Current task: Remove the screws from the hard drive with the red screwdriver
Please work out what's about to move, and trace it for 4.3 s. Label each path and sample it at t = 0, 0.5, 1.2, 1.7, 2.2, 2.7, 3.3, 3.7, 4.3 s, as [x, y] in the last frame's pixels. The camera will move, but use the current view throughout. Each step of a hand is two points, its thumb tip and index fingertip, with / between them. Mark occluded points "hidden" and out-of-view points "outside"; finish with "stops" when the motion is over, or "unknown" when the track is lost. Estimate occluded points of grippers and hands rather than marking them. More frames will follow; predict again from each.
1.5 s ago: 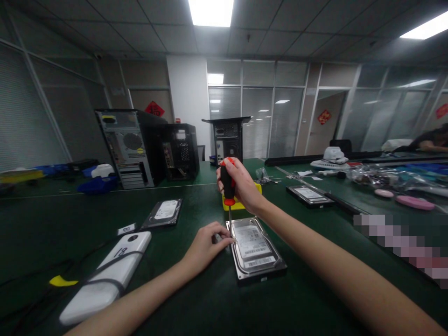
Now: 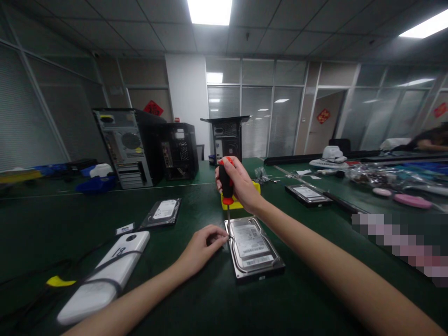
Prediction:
right hand: [225, 161]/[223, 165] [224, 163]/[216, 161] [223, 161]/[213, 162] [215, 167]/[222, 162] [217, 166]/[225, 163] [218, 163]/[220, 164] [218, 158]/[215, 166] [210, 171]/[216, 169] [215, 165]/[220, 166]

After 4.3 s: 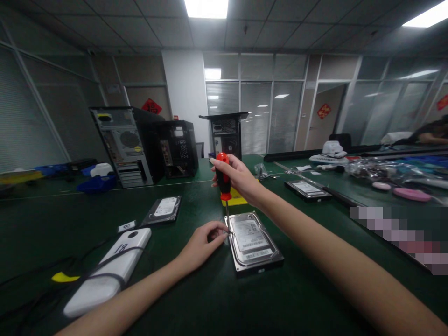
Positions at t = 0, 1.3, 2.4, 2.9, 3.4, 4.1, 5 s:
right hand: [212, 161]/[218, 162] [215, 157]/[212, 166] [213, 165]/[218, 160] [218, 156]/[215, 165] [226, 151]/[221, 163] [219, 157]/[220, 163] [215, 157]/[212, 163]

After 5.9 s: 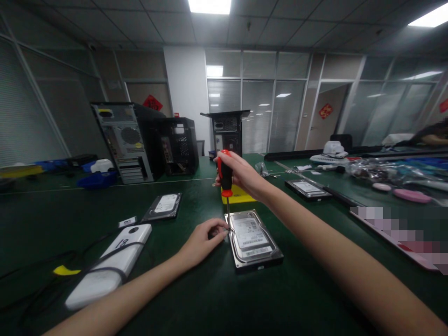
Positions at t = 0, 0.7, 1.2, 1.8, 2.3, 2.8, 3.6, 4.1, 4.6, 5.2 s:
right hand: [220, 154]/[218, 160] [218, 157]/[218, 162] [222, 152]/[214, 162] [215, 161]/[217, 164] [227, 151]/[223, 163] [219, 160]/[225, 155] [221, 158]/[229, 160] [224, 153]/[220, 162] [219, 159]/[215, 148] [219, 159]/[225, 154]

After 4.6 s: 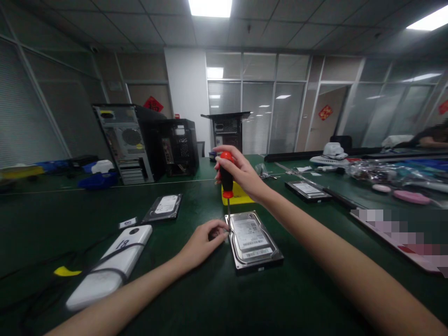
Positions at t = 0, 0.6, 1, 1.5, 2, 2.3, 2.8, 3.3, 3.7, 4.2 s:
right hand: [219, 161]/[216, 150] [219, 161]/[226, 155] [225, 153]/[219, 155] [220, 161]/[228, 160] [218, 161]/[222, 160] [220, 159]/[223, 158] [215, 166]/[222, 160] [216, 163]/[223, 162] [226, 154]/[217, 156] [219, 160]/[217, 159]

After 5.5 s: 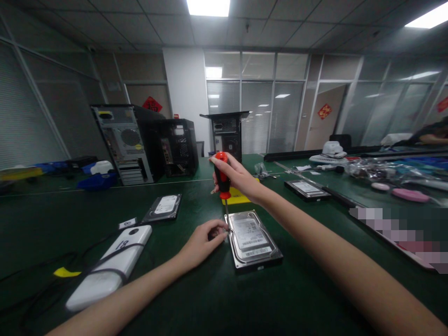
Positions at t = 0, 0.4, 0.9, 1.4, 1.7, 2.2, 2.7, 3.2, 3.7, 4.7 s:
right hand: [214, 161]/[212, 163] [211, 165]/[216, 166] [213, 166]/[217, 165] [209, 170]/[216, 170] [214, 164]/[213, 169] [210, 172]/[217, 166] [212, 163]/[213, 166] [218, 153]/[209, 168] [210, 168]/[217, 164] [220, 152]/[213, 165]

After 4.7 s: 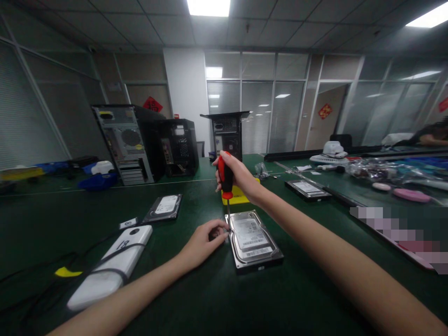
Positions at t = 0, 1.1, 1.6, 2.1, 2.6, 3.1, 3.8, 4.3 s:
red and black screwdriver: [227, 193] [226, 194] [226, 195] [227, 195] [228, 195] [258, 175] [281, 209] [274, 196]
right hand: [221, 152]/[214, 165] [219, 155]/[211, 163] [212, 166]/[218, 165] [211, 172]/[220, 166] [214, 169]/[215, 171] [246, 143]/[249, 145] [265, 195]/[268, 195] [245, 195]/[244, 192]

